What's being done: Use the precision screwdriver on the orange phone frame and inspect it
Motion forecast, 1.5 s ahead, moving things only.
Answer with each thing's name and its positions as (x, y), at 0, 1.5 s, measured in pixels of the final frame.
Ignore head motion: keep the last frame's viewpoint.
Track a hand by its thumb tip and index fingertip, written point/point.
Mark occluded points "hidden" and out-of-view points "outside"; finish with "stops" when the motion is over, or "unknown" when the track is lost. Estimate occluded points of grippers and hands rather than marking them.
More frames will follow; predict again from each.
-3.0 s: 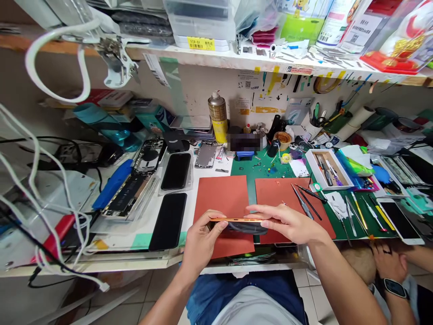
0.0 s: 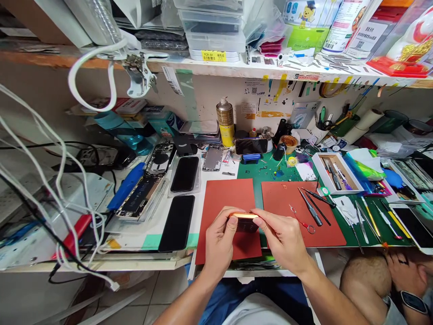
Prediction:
left hand: (236, 215)/(245, 214) (232, 208)/(236, 208)
right hand: (256, 220)/(246, 214) (247, 222)/(241, 214)

